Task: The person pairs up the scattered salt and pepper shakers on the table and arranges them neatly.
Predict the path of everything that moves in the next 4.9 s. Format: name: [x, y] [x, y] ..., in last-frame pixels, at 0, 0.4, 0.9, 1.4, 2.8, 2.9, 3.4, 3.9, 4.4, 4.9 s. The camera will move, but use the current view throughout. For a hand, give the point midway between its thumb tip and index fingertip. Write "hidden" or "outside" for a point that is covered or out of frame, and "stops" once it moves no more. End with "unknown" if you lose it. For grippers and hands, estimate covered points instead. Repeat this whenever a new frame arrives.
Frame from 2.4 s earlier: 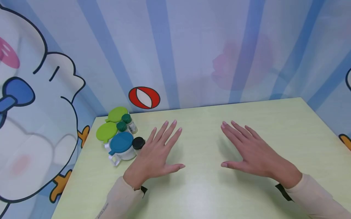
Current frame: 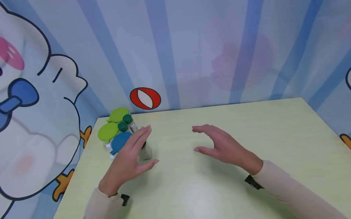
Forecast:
white seasoning pot with blue lid: [121, 144] [121, 144] [121, 144] [121, 144] [127, 148] [128, 149] [130, 149] stops
left hand: [157, 143] [146, 141] [136, 138] [130, 136] [131, 139] [132, 139] [133, 141] stops
right hand: [192, 137] [186, 139] [178, 142] [170, 143] [152, 142] [151, 142] [145, 142] stops

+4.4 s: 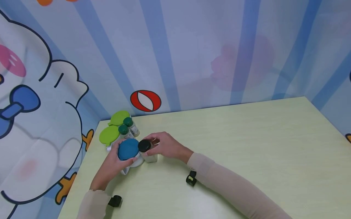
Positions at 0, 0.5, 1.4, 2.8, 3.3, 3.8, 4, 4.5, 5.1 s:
white seasoning pot with blue lid: [131, 153] [130, 153] [130, 153] [131, 152] [132, 152] [138, 152] [141, 151] [150, 149] [162, 147]
glass shaker with black cap: [148, 151] [148, 151] [148, 151] [148, 151] [154, 149] [164, 147] [169, 146] [179, 145] [195, 145]
left hand: [134, 144] [133, 145] [133, 145] [134, 144] [135, 144] [140, 143] [143, 142] [152, 141] [164, 139]
right hand: [145, 145] [146, 145] [146, 145] [145, 145] [150, 143] [161, 141] [165, 140] [175, 139] [191, 138]

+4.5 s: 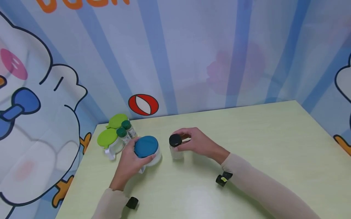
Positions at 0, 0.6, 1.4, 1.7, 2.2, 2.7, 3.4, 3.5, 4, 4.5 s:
white seasoning pot with blue lid: [148, 150] [160, 148] [183, 146] [191, 146] [203, 147] [214, 147] [226, 147] [228, 147] [233, 144] [237, 144]
glass shaker with black cap: [176, 147] [192, 146] [217, 144] [224, 143] [239, 141] [247, 140] [253, 140] [254, 139] [257, 139] [258, 140]
left hand: [149, 143] [161, 141] [182, 139] [190, 140] [200, 140] [211, 141] [222, 140] [223, 140] [228, 139] [232, 138]
right hand: [172, 140] [187, 139] [211, 138] [219, 136] [232, 133] [241, 133] [246, 133] [247, 133] stops

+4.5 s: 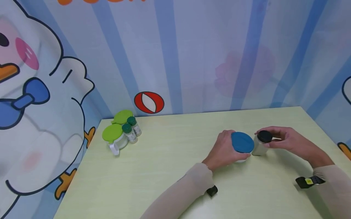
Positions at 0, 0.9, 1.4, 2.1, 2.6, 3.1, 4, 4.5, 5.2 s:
white seasoning pot with blue lid: [241, 146] [242, 149] [244, 150] [244, 150] [244, 148] [245, 146] [250, 144] stops
glass shaker with black cap: [262, 143] [263, 142] [264, 142] [265, 143] [264, 141] [265, 140] [269, 140] [270, 139] [271, 141]

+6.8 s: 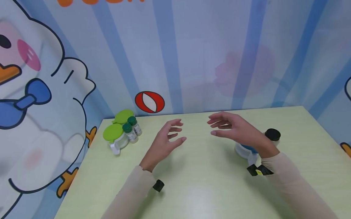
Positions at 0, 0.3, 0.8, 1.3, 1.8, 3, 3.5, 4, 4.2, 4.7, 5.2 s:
white seasoning pot with lime-green lid: [116, 136] [116, 136] [116, 136] [116, 136] [116, 136] [116, 136] [117, 136] [117, 136] [118, 136] [120, 137] [122, 138]
small shaker with green cap: [130, 133] [130, 133] [130, 133] [130, 133] [130, 133] [130, 133] [130, 133] [131, 132] [132, 133] [134, 136] [136, 139]
left hand: [183, 127] [175, 127] [163, 128] [150, 130] [139, 130] [116, 128] [117, 127] [118, 129] [118, 130] [121, 131] [123, 133]
right hand: [207, 125] [198, 126] [186, 128] [177, 129] [169, 133] [150, 135] [144, 133] [139, 131] [137, 131] [136, 132] [134, 133]

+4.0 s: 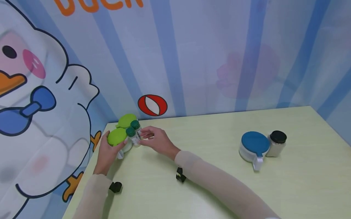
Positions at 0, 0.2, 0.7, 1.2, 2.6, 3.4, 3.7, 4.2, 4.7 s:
white seasoning pot with lime-green lid: [120, 140] [120, 140] [122, 141] [125, 143] [127, 143] [138, 141] [144, 141] [152, 140] [161, 140]
small shaker with green cap: [133, 136] [134, 137] [136, 140] [138, 143] [150, 139] [169, 137] [176, 137] [187, 138] [199, 139]
left hand: [121, 133] [122, 133] [125, 134] [127, 136] [128, 137] [139, 136] [145, 135] [153, 134] [163, 135]
right hand: [142, 135] [140, 135] [139, 136] [137, 136] [148, 135] [165, 133] [172, 132] [183, 133] [196, 133]

